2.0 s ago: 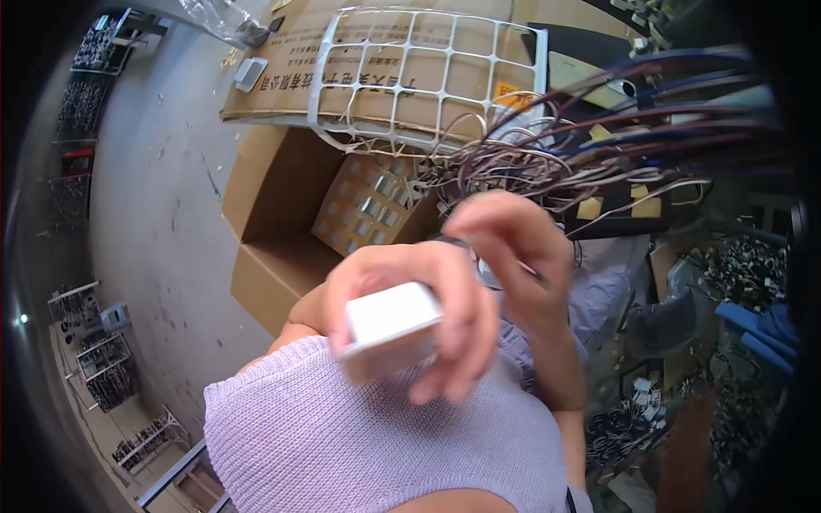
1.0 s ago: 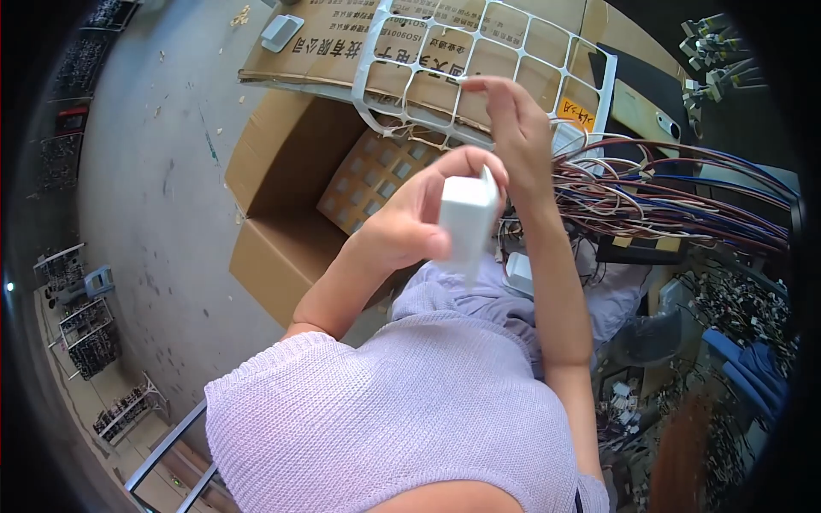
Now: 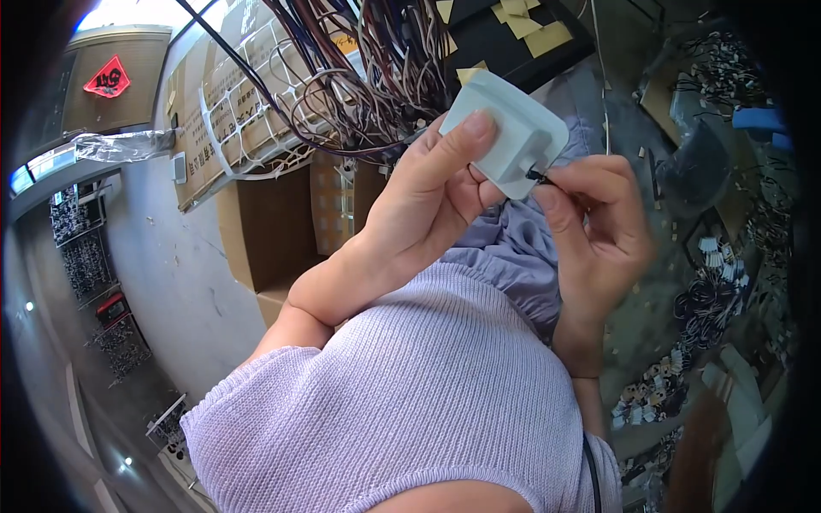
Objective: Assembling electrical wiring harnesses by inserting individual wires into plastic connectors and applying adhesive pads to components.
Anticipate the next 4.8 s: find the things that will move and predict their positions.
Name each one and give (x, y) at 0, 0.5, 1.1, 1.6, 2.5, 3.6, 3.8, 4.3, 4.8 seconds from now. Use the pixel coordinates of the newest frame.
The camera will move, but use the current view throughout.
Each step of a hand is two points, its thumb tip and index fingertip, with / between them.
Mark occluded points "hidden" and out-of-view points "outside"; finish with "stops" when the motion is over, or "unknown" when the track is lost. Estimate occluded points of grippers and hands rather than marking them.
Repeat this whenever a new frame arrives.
white plastic housing with tan adhesive rim: (505, 132) (498, 122) (521, 117) (538, 122) hidden (592, 152) (581, 158) (578, 145) (574, 151)
red and white wire with black terminals: (544, 178) (535, 148) (554, 137) (554, 142) (553, 151) (544, 189) (549, 190) (538, 210) (532, 195)
left hand: (473, 111)/(508, 111) (483, 105)/(507, 108) (502, 124)/(506, 109) (538, 157)/(538, 151) (523, 132)/(540, 139) (517, 154)/(575, 150) (529, 202)/(541, 172) (473, 115)/(567, 156) (449, 107)/(583, 174)
right hand: (540, 188)/(556, 173) (542, 163)/(551, 149) (558, 144)/(570, 138) (519, 182)/(543, 100) (574, 158)/(582, 165) (568, 191)/(578, 193) (572, 196)/(582, 195) (563, 206)/(575, 202) (554, 194)/(564, 190)

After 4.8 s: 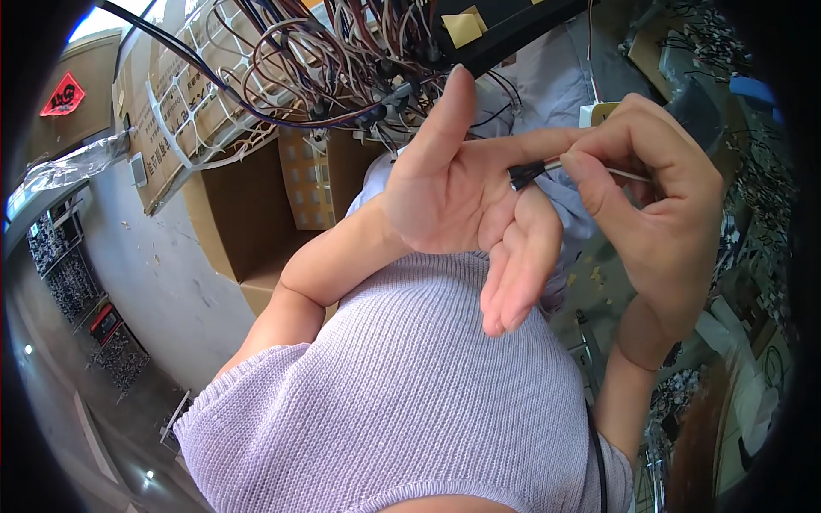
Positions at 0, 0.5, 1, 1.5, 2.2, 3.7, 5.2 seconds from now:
white plastic housing with tan adhesive rim: (598, 115) (611, 112) (658, 136) (641, 112) hidden (598, 98) (568, 105)
red and white wire with black terminals: (549, 165) (557, 153) (573, 160) (568, 125) (499, 82) (485, 82) (484, 80)
left hand: (440, 61)/(603, 140) (512, 139)/(593, 142) (512, 144)/(577, 149) (539, 166)/(567, 120) (467, 82)/(470, 65) (459, 72)/(465, 64) (449, 70)/(452, 59)
right hand: (575, 164)/(587, 160) (604, 165)/(606, 151) (632, 176)/(636, 162) (582, 133)/(593, 135) outside outside outside

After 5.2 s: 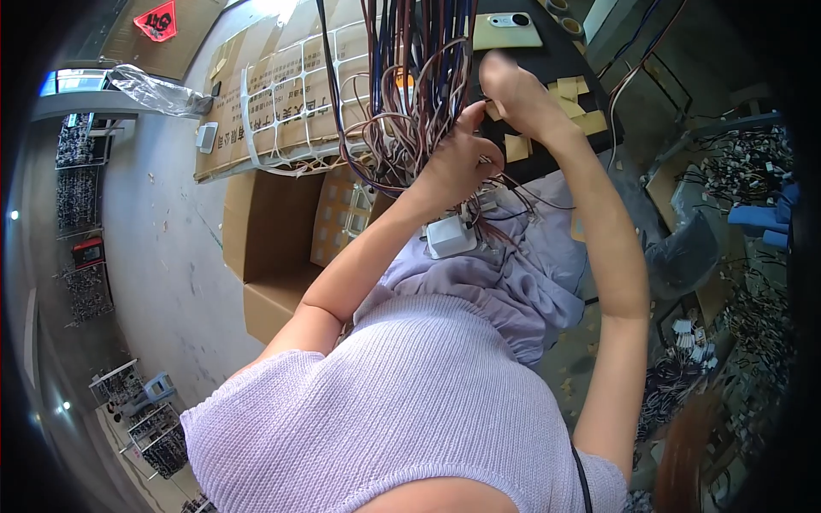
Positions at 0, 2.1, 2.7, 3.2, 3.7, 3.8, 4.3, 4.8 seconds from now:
white plastic housing with tan adhesive rim: (577, 224) (577, 232) (554, 218) (575, 224) (575, 226) (576, 226) (539, 278) (465, 280)
red and white wire with black terminals: (520, 189) (540, 247) (527, 237) (515, 223) (508, 217) (504, 219) (399, 315) (517, 261)
black foam adhesive pad: hidden (555, 259) (541, 245) (545, 232) (538, 229) (535, 230) (429, 309) (470, 319)
left hand: (496, 173)/(502, 165) (532, 245)/(526, 242) (526, 239)/(519, 235) (535, 248)/(547, 212) (517, 243)/(538, 211) (511, 241)/(532, 214) (539, 270)/(556, 245) (478, 295)/(508, 277)
right hand: (492, 91)/(493, 88) (566, 278)/(570, 271) (563, 267)/(573, 252) (549, 244)/(567, 232) (534, 255)/(563, 218) (532, 255)/(557, 223) (448, 328)/(461, 310) (572, 253)/(588, 253)

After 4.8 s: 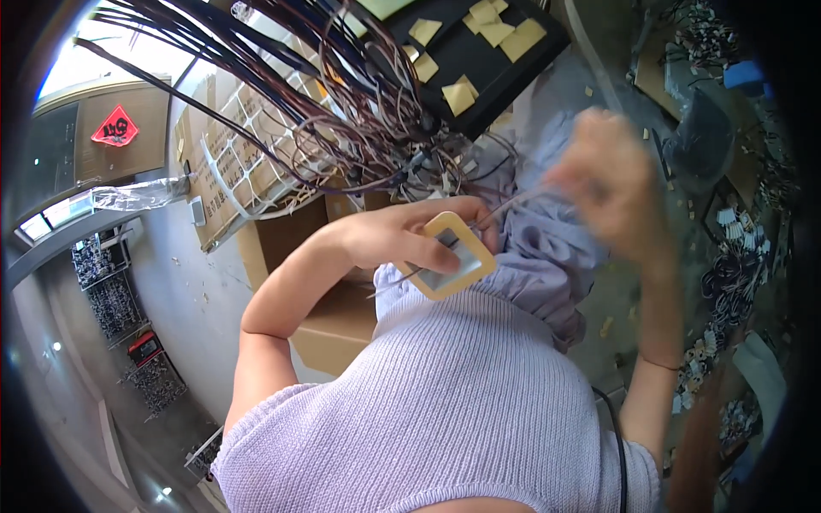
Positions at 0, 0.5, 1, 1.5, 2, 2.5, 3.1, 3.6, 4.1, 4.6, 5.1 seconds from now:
white plastic housing with tan adhesive rim: (449, 255) (484, 311) (486, 325) (487, 192) (510, 215) (480, 175) (486, 144) (496, 145) (455, 261) (497, 241) (424, 193)
red and white wire with black terminals: (494, 215) (493, 300) (497, 304) (476, 179) (512, 160) (505, 202) (502, 170) (504, 168) (507, 244) (469, 273) (430, 197)
black foam adhesive pad: (455, 297) (500, 292) (510, 302) (479, 147) (498, 187) (456, 126) (459, 92) (470, 186) (474, 256) (452, 236) (410, 199)
left hand: (463, 267)/(499, 234) (491, 329)/(516, 302) (501, 334)/(512, 306) (475, 180)/(491, 146) (514, 243)/(508, 170) (477, 163)/(476, 125) (474, 119)/(478, 102) (488, 120)/(497, 112) (456, 283)/(492, 244) (476, 145)/(490, 163) (183, 242)/(144, 228)
right hand: (548, 183)/(571, 176) (520, 299)/(521, 288) (534, 288)/(540, 284) (487, 216)/(506, 191) (492, 228)/(511, 219) (499, 236)/(540, 213) (499, 215)/(517, 201) (503, 218)/(497, 194) (623, 178)/(549, 137) (541, 215)/(556, 182) (616, 8)/(600, 22)

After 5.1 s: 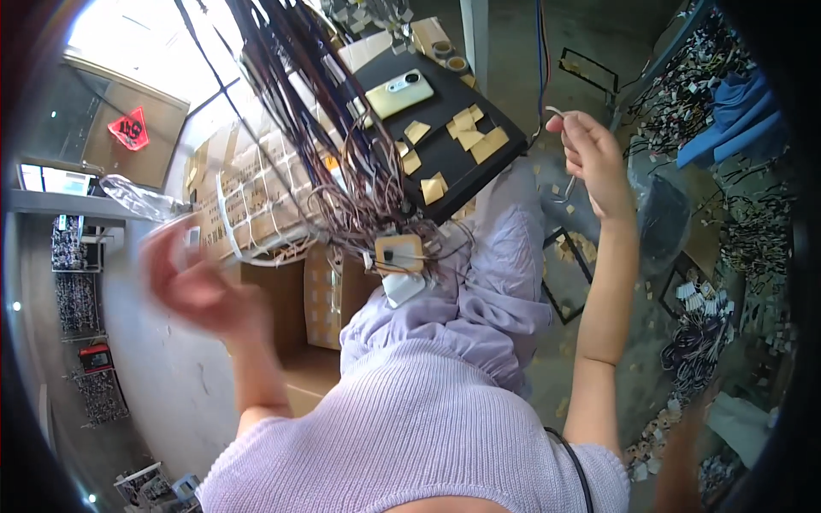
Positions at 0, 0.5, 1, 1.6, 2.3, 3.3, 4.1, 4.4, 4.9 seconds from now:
white grid-shaped adhesive backing sheet: (269, 199) (269, 199) (269, 199) (229, 201) (251, 231) (223, 267) (247, 233) (263, 211) (261, 187)
multicolored wire harness with white leads: (552, 115) (523, 245) (452, 288) (417, 274) (360, 221) (283, 234) (329, 170) (319, 268) (359, 275)
left hand: (216, 244)/(190, 220) (412, 273)/(414, 271) (324, 254)/(311, 251) (138, 215)/(137, 206) (266, 243)/(262, 240) (219, 262)/(218, 268) (202, 204)/(207, 200) (214, 210)/(217, 209) (221, 178)/(223, 189)
right hand: (569, 116)/(555, 129) (704, 190)/(698, 198) (436, 283)/(446, 293) (404, 283)/(412, 277) (367, 236)/(353, 216) (282, 237)/(287, 232) (327, 162)/(323, 175) (321, 270)/(324, 264) (355, 282)/(356, 277)

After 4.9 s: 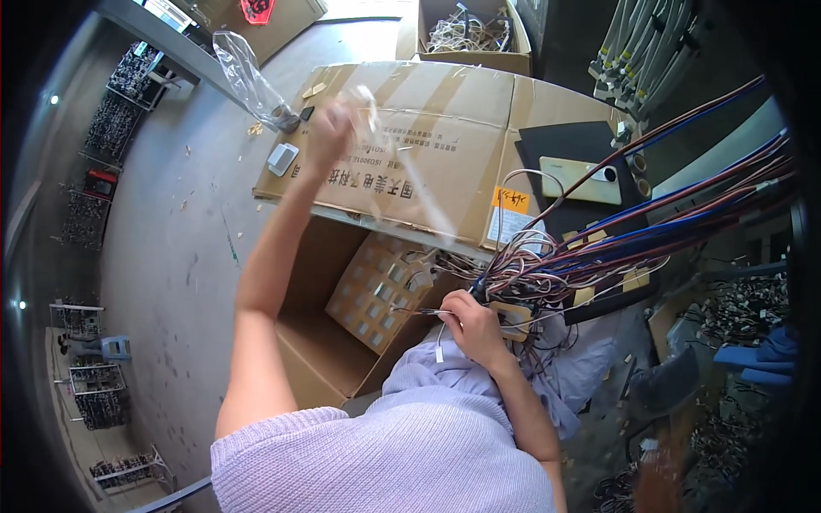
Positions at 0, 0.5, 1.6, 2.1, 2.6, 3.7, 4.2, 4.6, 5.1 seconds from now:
white grid-shaped adhesive backing sheet: (385, 154) (399, 150) (358, 161) (388, 145) (387, 175) (375, 178) (98, 152) hidden hidden
multicolored wire harness with white leads: (449, 310) (453, 315) (453, 313) (455, 312) (451, 312) (456, 312) (456, 312) (461, 313) (471, 307)
left hand: (348, 119)/(342, 129) (396, 163)/(402, 144) (347, 171)/(343, 158) (374, 140)/(363, 133) (371, 213)/(373, 172) (367, 202)/(393, 160) (259, 43)/(237, 37) outside (336, 267)/(326, 253)
right hand: (442, 315)/(445, 311) (447, 322)/(451, 317) (449, 319)/(455, 316) (450, 317)/(455, 314) (449, 317)/(454, 313) (450, 319)/(456, 316) (456, 318)/(457, 318) (455, 319)/(458, 319) (467, 314)/(470, 310)

